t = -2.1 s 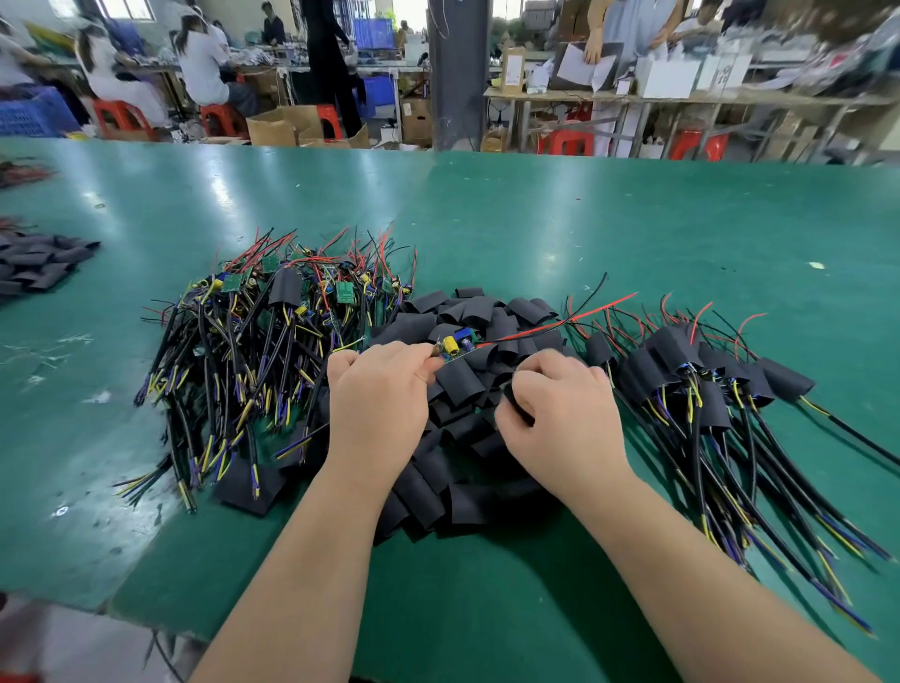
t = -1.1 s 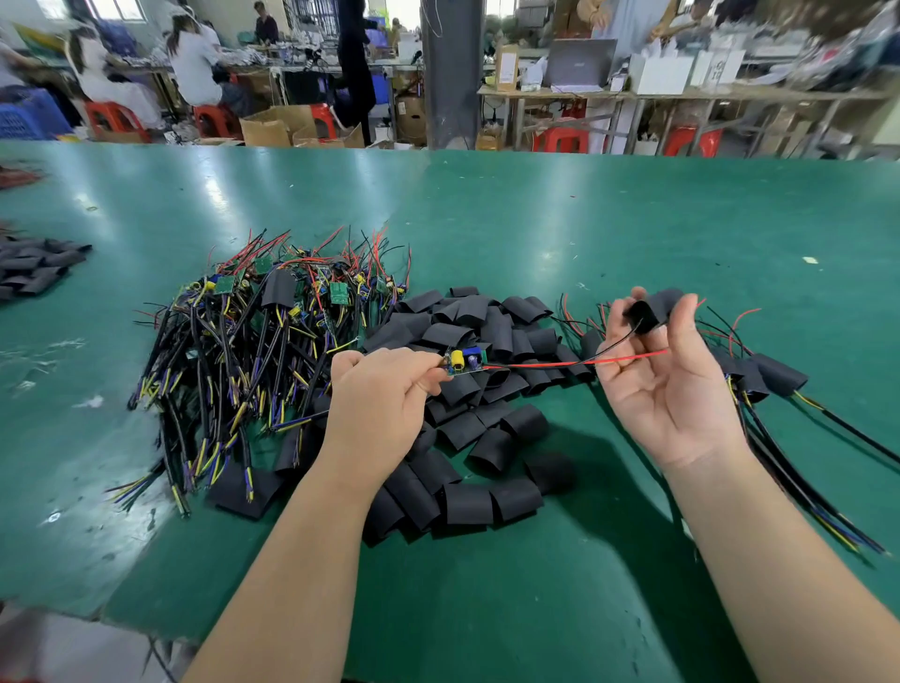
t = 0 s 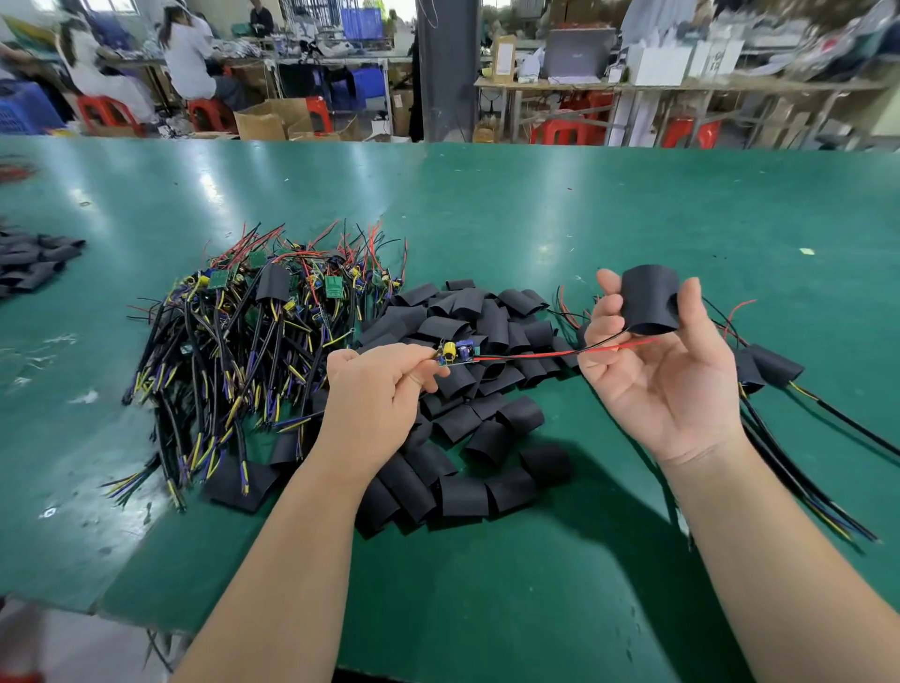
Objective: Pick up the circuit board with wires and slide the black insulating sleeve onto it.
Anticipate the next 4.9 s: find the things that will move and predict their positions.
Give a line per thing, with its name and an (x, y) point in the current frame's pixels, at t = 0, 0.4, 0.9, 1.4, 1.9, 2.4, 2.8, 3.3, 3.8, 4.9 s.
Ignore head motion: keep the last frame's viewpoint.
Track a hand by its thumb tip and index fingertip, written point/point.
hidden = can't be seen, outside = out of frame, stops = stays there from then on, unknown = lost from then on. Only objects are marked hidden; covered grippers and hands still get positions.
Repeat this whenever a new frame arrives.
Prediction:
circuit board with wires: (457, 351) (453, 347) (481, 351) (492, 364) (507, 364) (510, 369) (500, 363) (677, 279) (642, 322) (647, 335)
black insulating sleeve: (651, 299) (652, 299) (533, 347) (524, 356) (516, 362) (516, 366) (504, 361) (672, 268) (640, 318) (646, 331)
left hand: (431, 350)/(449, 369) (424, 344)/(441, 367) (458, 356)/(468, 375) (457, 362)/(460, 383) (464, 360)/(466, 382) (479, 364)/(461, 392) (465, 365)/(464, 351) (330, 375)/(325, 352) (313, 344)/(312, 322) (461, 360)/(458, 418)
right hand: (691, 283)/(595, 279) (688, 284)/(597, 276) (527, 365)/(530, 333) (522, 358)/(518, 344) (517, 362)/(503, 351) (519, 364)/(510, 343) (495, 380)/(506, 316) (683, 282)/(677, 290) (641, 344)/(639, 324) (504, 380)/(517, 370)

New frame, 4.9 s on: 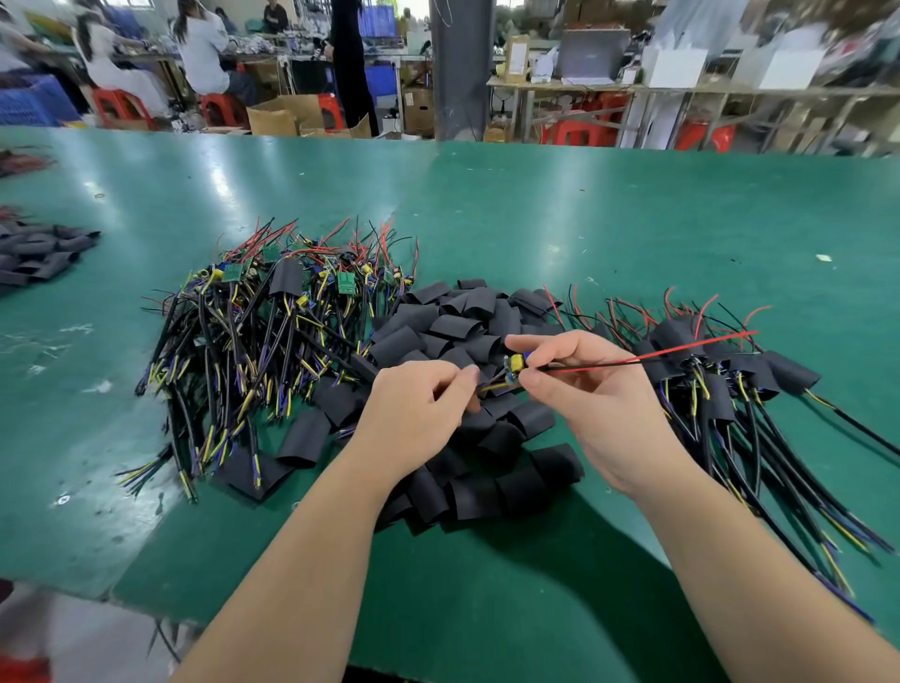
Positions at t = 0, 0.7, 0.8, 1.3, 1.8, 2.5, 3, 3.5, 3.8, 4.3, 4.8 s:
circuit board with wires: (516, 368) (518, 369) (516, 371) (485, 344) (475, 331) (477, 335) (469, 327) (471, 333) (489, 345) (510, 349) (515, 355)
black insulating sleeve: hidden hidden hidden hidden hidden (584, 434) (659, 309) (676, 291) (631, 304) (554, 338) (554, 343)
left hand: (474, 359)/(470, 417) (498, 385)/(499, 387) (494, 379)/(488, 390) (462, 354)/(462, 373) (447, 345)/(450, 360) (447, 347)/(450, 362) (436, 343)/(440, 355) (440, 348)/(445, 357) (457, 352)/(461, 370) (475, 358)/(481, 374) (478, 364)/(489, 379)
right hand: (518, 380)/(533, 370) (517, 377)/(536, 352) (513, 386)/(527, 352) (586, 402)/(573, 396) (663, 357)/(652, 342) (566, 442)/(568, 430) (668, 307)/(665, 312) (700, 295)/(676, 293) (649, 306)/(640, 291) (564, 348)/(563, 328) (563, 347)/(567, 351)

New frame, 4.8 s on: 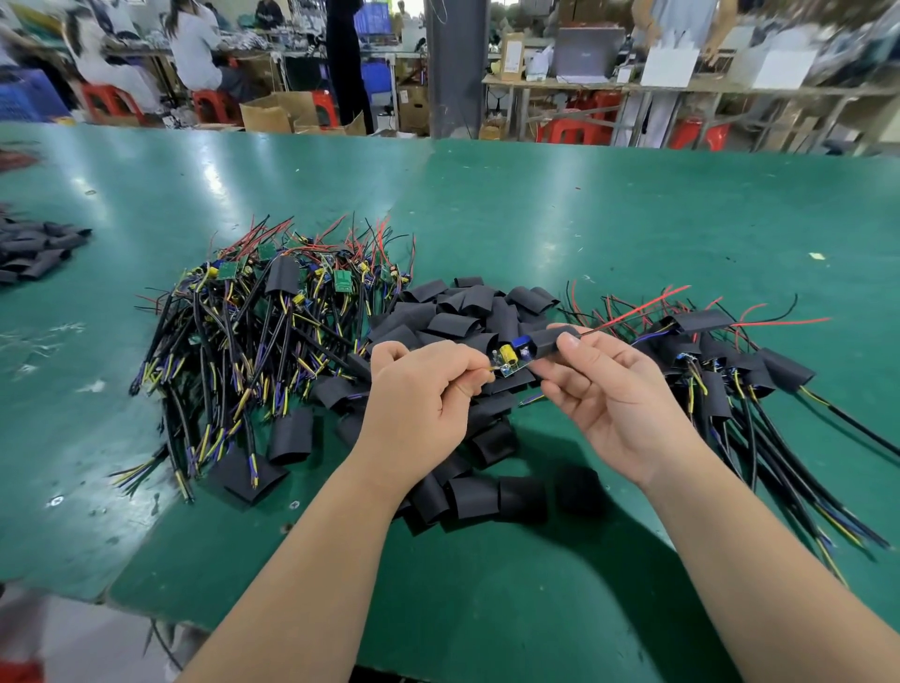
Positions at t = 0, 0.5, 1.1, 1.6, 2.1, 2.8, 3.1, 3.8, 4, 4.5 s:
circuit board with wires: (513, 353) (515, 364) (503, 363) (500, 366) (501, 361) (512, 367) (509, 365) (593, 312) (717, 289) (812, 402)
black insulating sleeve: (553, 341) (543, 350) (533, 357) (531, 367) (536, 362) (533, 367) (519, 363) (598, 308) (720, 285) (816, 400)
left hand: (476, 363)/(488, 377) (480, 370)/(485, 381) (469, 366)/(477, 380) (462, 366)/(476, 377) (462, 359)/(474, 375) (485, 371)/(493, 384) (478, 369)/(484, 382) (490, 351)/(500, 345) (414, 326)/(429, 316) (392, 359)/(398, 335)
right hand: (562, 345)/(565, 349) (540, 370)/(548, 332) (555, 355)/(544, 326) (531, 379)/(525, 347) (532, 385)/(530, 337) (547, 356)/(528, 362) (554, 345)/(514, 352) (595, 315)/(608, 298) (732, 281)/(732, 288) (575, 369)/(563, 357)

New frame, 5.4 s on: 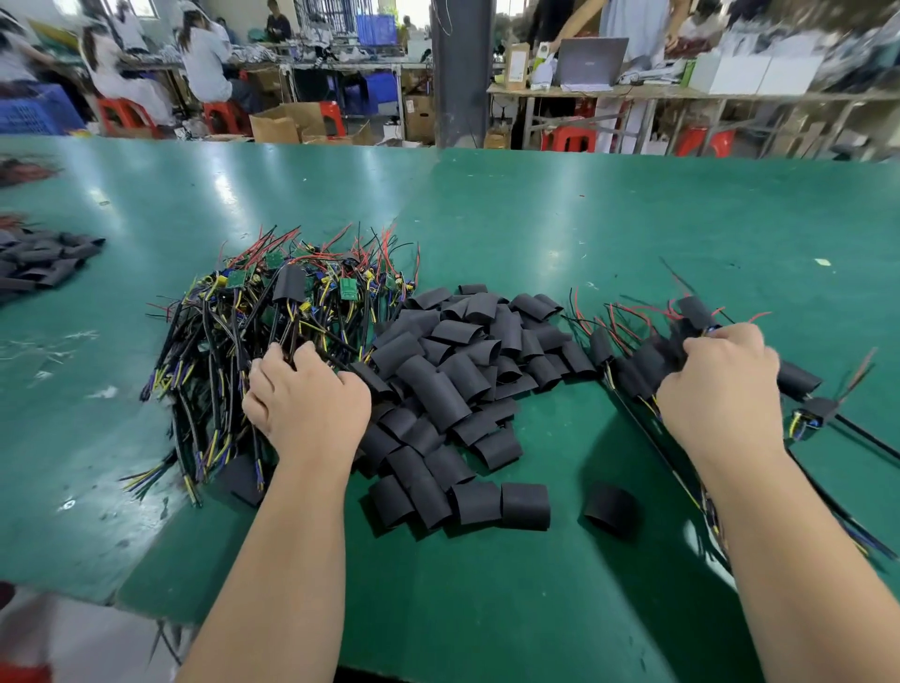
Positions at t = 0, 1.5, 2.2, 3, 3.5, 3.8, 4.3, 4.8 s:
circuit board with wires: hidden hidden (407, 184) (566, 366) (517, 336) (508, 333) (489, 333) (525, 364)
left hand: (331, 373)/(302, 343) (299, 363)/(286, 351) (349, 324)/(364, 286) (514, 375)/(510, 357) (462, 351)/(465, 358) (464, 344)/(461, 356) (448, 344)/(454, 362) (489, 368)/(494, 365)
right hand: (697, 385)/(694, 380) (648, 375)/(654, 342) (568, 374)/(560, 345) (527, 362)/(510, 368) (510, 429)/(507, 414) (465, 525)/(444, 478) (503, 397)/(516, 334) (551, 352)/(568, 350)

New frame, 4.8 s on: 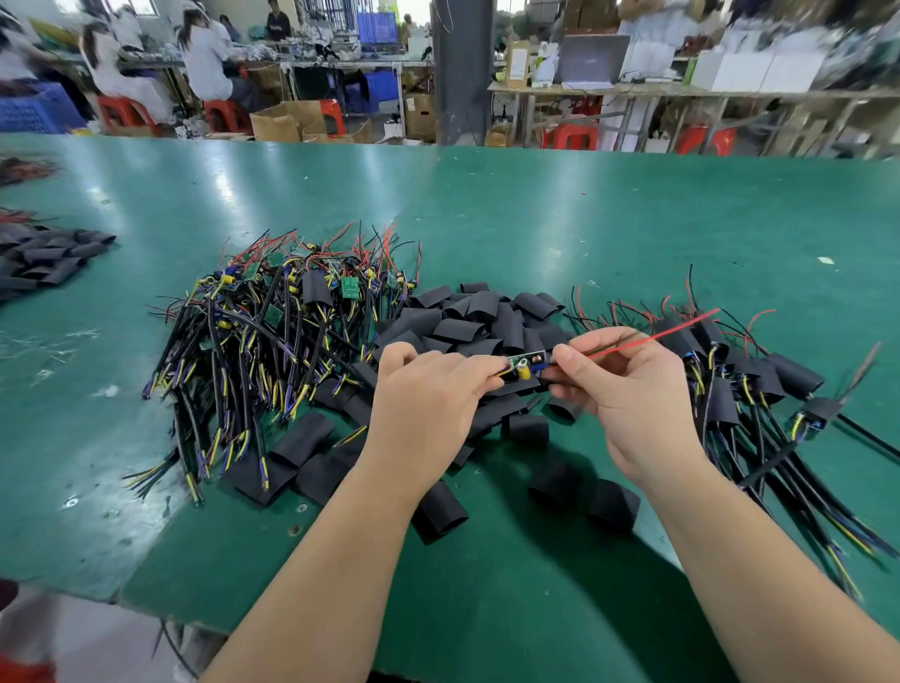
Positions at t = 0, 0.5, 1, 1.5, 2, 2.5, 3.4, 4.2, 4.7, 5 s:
circuit board with wires: (529, 363) (521, 357) (481, 344) (439, 324) (448, 327) (455, 329) (454, 327) (527, 356) (529, 365) (606, 315)
black insulating sleeve: hidden hidden hidden hidden (532, 395) (621, 326) (667, 307) (574, 341) (536, 364) (613, 312)
left hand: (492, 367)/(497, 364) (484, 354)/(481, 369) (442, 352)/(448, 360) (401, 338)/(412, 342) (408, 339)/(419, 345) (406, 328)/(421, 338) (408, 323)/(419, 331) (489, 342)/(491, 353) (491, 357)/(491, 369) (472, 342)/(466, 350)
right hand: (555, 351)/(572, 349) (557, 350)/(562, 335) (495, 421)/(481, 387) (458, 421)/(446, 383) (516, 397)/(529, 394) (629, 311)/(636, 329) (735, 293)/(650, 274) (576, 335)/(579, 345) (528, 368)/(526, 336) (613, 314)/(610, 308)

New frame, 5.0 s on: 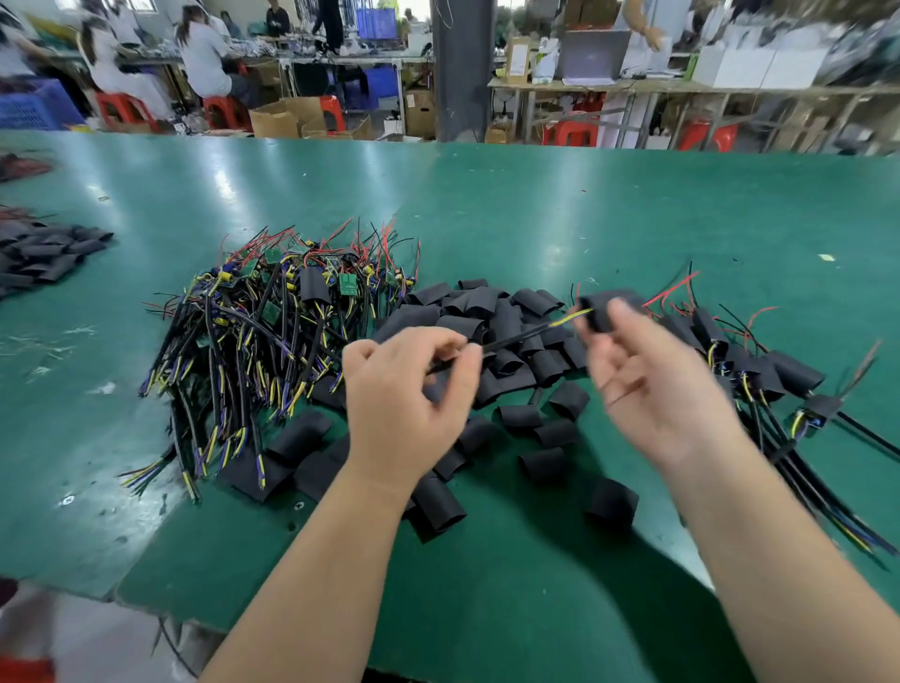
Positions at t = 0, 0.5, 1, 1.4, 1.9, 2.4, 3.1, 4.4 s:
circuit board with wires: (603, 311) (678, 340) hidden hidden hidden hidden hidden hidden
black insulating sleeve: (610, 308) (675, 335) hidden hidden hidden hidden hidden hidden
sleeved circuit board with wires: (314, 284) (314, 284) (314, 284) (314, 284) (311, 279) (316, 240) (357, 291) (357, 291)
left hand: (469, 339)/(464, 346) (354, 366)/(337, 328) (338, 338)/(335, 314) (323, 358)/(315, 335) (325, 343)/(315, 336) (300, 325)/(304, 321) (291, 325)/(264, 326) (304, 358)/(236, 346)
right hand: (611, 310)/(608, 305) (661, 353)/(670, 322) (635, 379)/(631, 338) (615, 372)/(611, 341) (606, 368)/(597, 347) (605, 359)/(591, 346) (594, 364)/(580, 352) (568, 375)/(552, 365)

